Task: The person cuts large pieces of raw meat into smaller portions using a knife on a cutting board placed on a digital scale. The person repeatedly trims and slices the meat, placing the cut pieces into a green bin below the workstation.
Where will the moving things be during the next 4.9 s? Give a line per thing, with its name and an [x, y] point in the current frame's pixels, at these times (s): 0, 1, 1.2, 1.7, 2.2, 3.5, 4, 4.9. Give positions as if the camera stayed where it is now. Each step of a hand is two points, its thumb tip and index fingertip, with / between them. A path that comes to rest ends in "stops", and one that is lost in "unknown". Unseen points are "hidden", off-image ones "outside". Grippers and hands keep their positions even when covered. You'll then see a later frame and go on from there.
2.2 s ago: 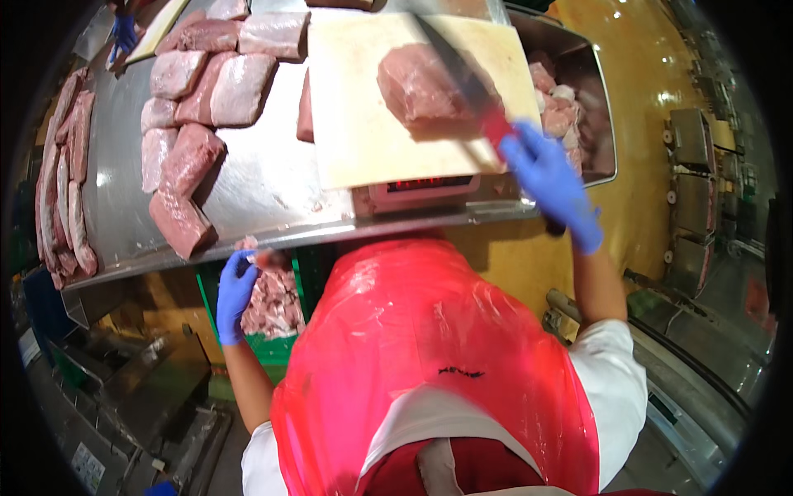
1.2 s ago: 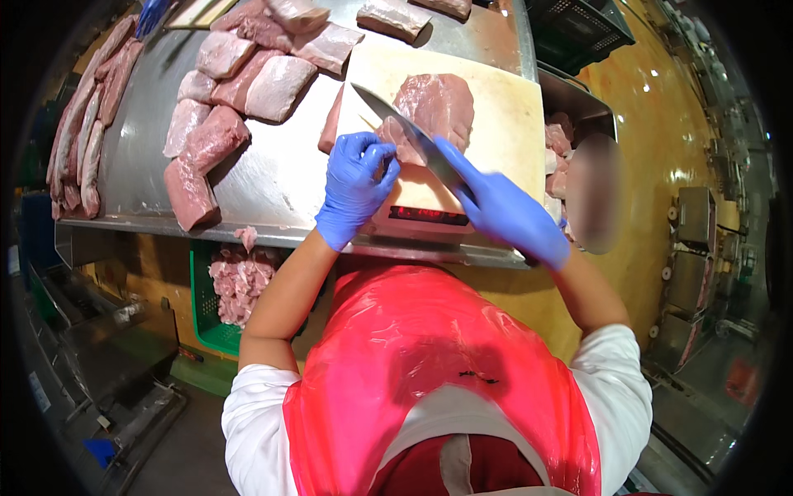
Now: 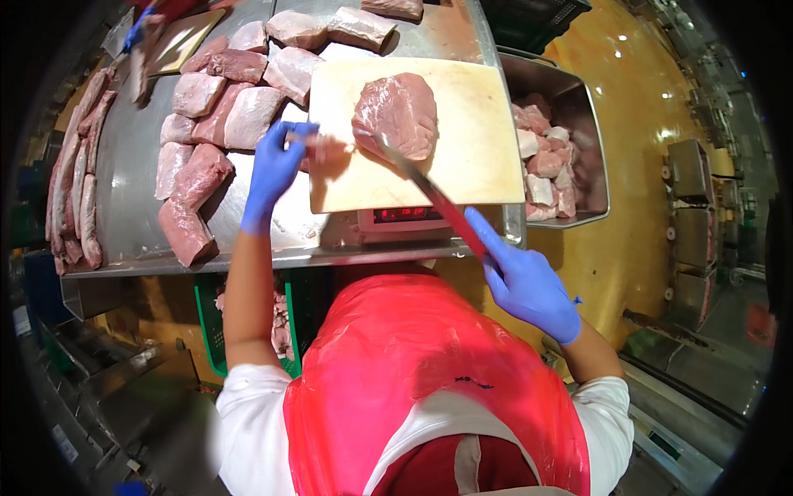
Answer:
large black-handled knife: [456, 221] [427, 97] [458, 119] [437, 148] [469, 216] [462, 139] [442, 188] [539, 146]
rounded chunk of raw pork: [396, 117] [380, 130] [398, 129] [398, 129] [398, 129] [398, 129] [398, 129] [484, 103]
thin pork trimming: hidden hidden hidden hidden hidden [404, 164] [387, 174] hidden
left hand: [302, 142]/[311, 132] [336, 146]/[325, 124] [343, 119]/[344, 106] [301, 199]/[295, 191] [350, 209]/[347, 198] [394, 182]/[397, 168] [380, 191]/[379, 178] [458, 106]/[471, 111]
right hand: [492, 266]/[474, 205] [421, 89]/[416, 94] [454, 130]/[452, 132] [455, 172]/[444, 120] [497, 238]/[478, 200] [486, 184]/[479, 136] [498, 218]/[456, 187] [535, 132]/[523, 132]

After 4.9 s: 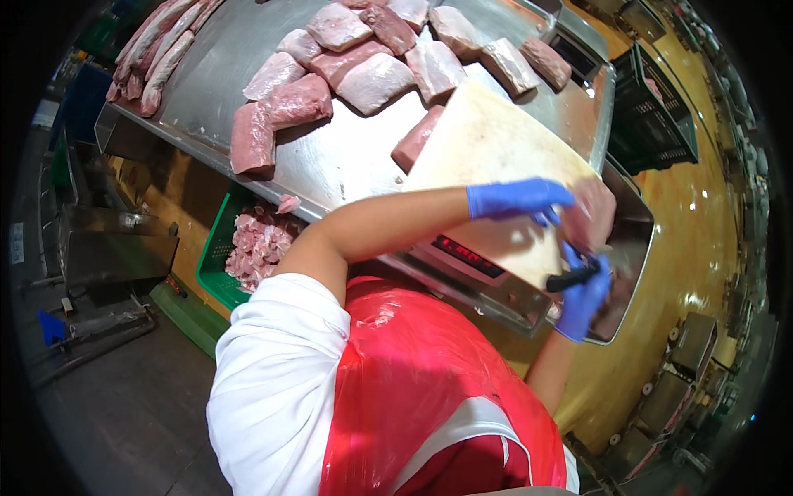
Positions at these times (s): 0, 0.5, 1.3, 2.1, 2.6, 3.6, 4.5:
large black-handled knife: [597, 267] [615, 261] [512, 210] [497, 177] [540, 245] [522, 273] [512, 263]
thick block of raw pork loin: [299, 102] [308, 88] [552, 195] stops
thin pork trimming: hidden hidden hidden hidden hidden [510, 232] [487, 214]
left hand: [568, 200]/[572, 209] [315, 91]/[320, 79] [430, 190]/[437, 182] [562, 183]/[576, 137] [488, 65]/[503, 63] [439, 196]/[446, 187] [479, 222]/[480, 217]
right hand: [602, 254]/[592, 247] [620, 250]/[611, 245] [517, 252]/[522, 234] [504, 221]/[501, 180] [557, 298]/[561, 254] [535, 317]/[539, 278] [524, 320]/[523, 272]

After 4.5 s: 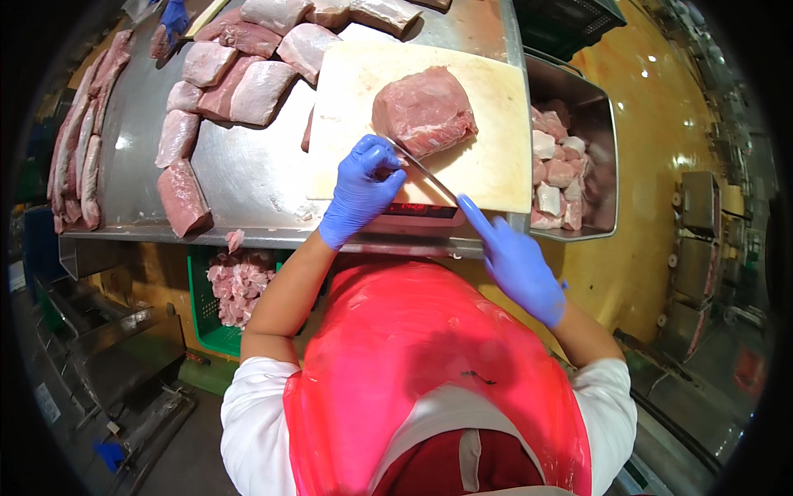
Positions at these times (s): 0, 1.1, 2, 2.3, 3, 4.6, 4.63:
large black-handled knife: [451, 196] [440, 181] [524, 171] [513, 130] [495, 111] [493, 85] [499, 90]
thick block of raw pork loin: [425, 113] [425, 113] [425, 113] [434, 147] [420, 123] [448, 107] [448, 109]
thin pork trimming: [394, 161] [394, 154] [243, 238] [245, 242] hidden hidden hidden
left hand: [397, 172]/[392, 168] [384, 163]/[377, 158] [254, 247]/[253, 229] [405, 197]/[418, 178] [229, 267]/[223, 259] [238, 258]/[227, 248] [249, 249]/[238, 235]
right hand: [494, 247]/[465, 199] [468, 221]/[469, 210] [533, 201]/[536, 197] [504, 88]/[497, 88] [486, 79]/[483, 64] [508, 76]/[495, 74] [504, 81]/[490, 82]

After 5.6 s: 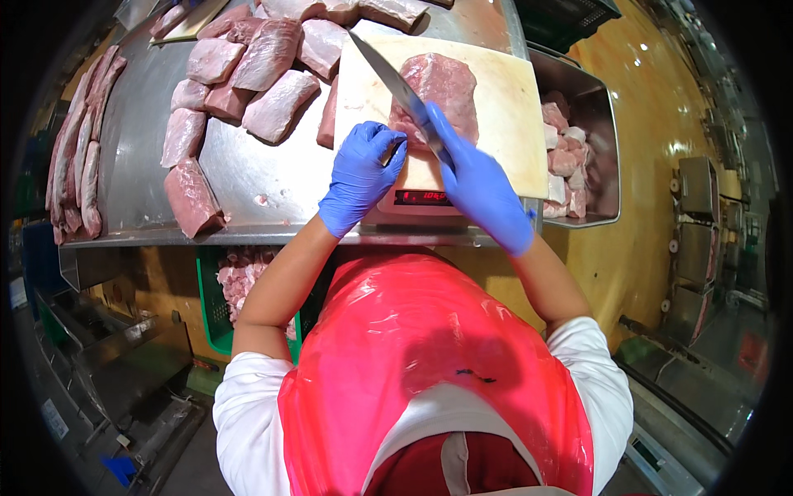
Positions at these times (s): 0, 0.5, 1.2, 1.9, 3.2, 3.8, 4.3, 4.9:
large black-handled knife: [424, 124] [500, 134] [478, 175] [473, 132] [485, 186] [455, 158] [538, 113] [520, 104]
narrow pork strip: [399, 136] [425, 146] [279, 198] hidden hidden hidden hidden hidden
broad pork slice: hidden hidden hidden hidden [403, 129] [379, 135] hidden hidden
left hand: [401, 148]/[400, 136] [418, 164]/[422, 141] [286, 220]/[278, 209] [396, 140]/[389, 113] [389, 144]/[387, 130] [353, 147]/[351, 139] [260, 210]/[252, 191] [422, 164]/[416, 145]
right hand: [450, 164]/[442, 113] [511, 197]/[514, 141] [525, 213]/[499, 170] [480, 159]/[476, 130] [540, 244]/[505, 191] [493, 213]/[467, 162] [533, 117]/[525, 118] [517, 118]/[510, 115]

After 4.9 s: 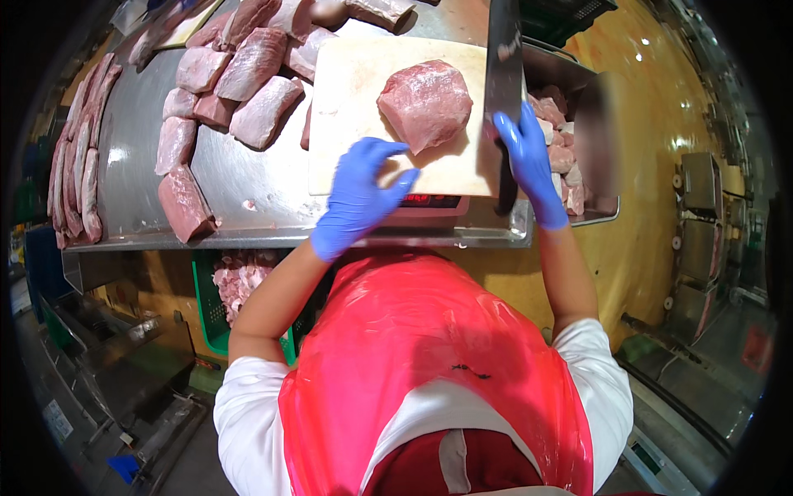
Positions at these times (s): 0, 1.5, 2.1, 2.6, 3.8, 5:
large black-handled knife: [503, 99] [417, 77] [538, 89] [492, 96] [443, 170] [402, 89]
long block of raw pork loin: [185, 205] [250, 135] [408, 96] [415, 86] stops
left hand: [401, 164]/[394, 145] [275, 143]/[263, 106] [389, 124]/[360, 77] [367, 113]/[367, 92] [385, 170]/[384, 164] [397, 152]/[396, 134]
right hand: [500, 113]/[493, 111] [419, 93]/[409, 90] [529, 95]/[522, 94] [481, 117]/[472, 115] [485, 222]/[456, 168] [427, 125]/[417, 77]

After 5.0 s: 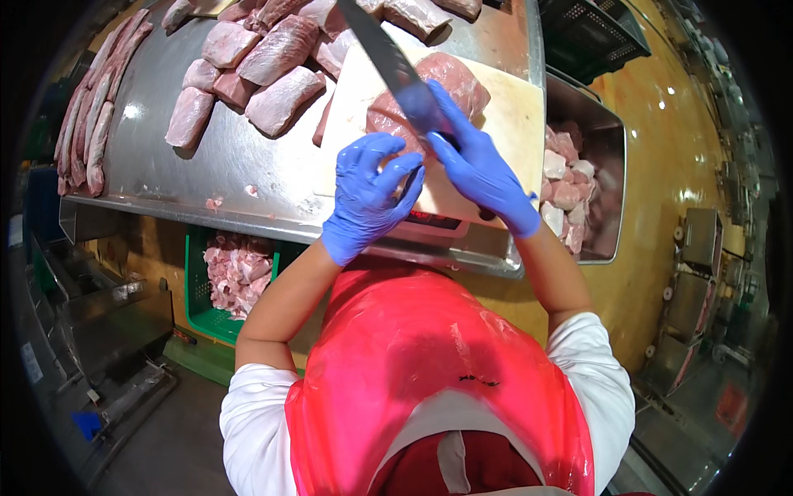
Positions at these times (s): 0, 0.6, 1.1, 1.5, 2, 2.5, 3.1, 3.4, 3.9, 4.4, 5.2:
large black-handled knife: [419, 105] [536, 178] [401, 114] [492, 198] [396, 130] [485, 228] [456, 105] [499, 123] [469, 229] [419, 136] [430, 141]
long block of raw pork loin: [434, 104] [434, 104] [434, 104] [434, 104] [434, 104] [434, 104] [411, 104] [435, 110] stops
oval pork slice: hidden hidden [395, 150] [386, 150] [373, 138] [234, 147] hidden hidden hidden hidden hidden
left hand: [404, 169]/[406, 151] [415, 188]/[432, 161] [405, 196]/[409, 179] [387, 193]/[393, 174] [380, 192]/[380, 173] [210, 153]/[213, 136] [414, 79]/[412, 62] [372, 151]/[380, 131] [355, 173]/[357, 159] [409, 160]/[405, 155] [265, 288]/[239, 280]
right hand: [438, 146]/[436, 95] [563, 223]/[546, 174] [430, 144]/[410, 93] [556, 244]/[516, 206] [421, 176]/[399, 125] [523, 282]/[516, 236] [459, 113]/[455, 109] [489, 142]/[485, 140] [503, 272]/[493, 220] [436, 173]/[430, 123] [444, 175]/[438, 118]

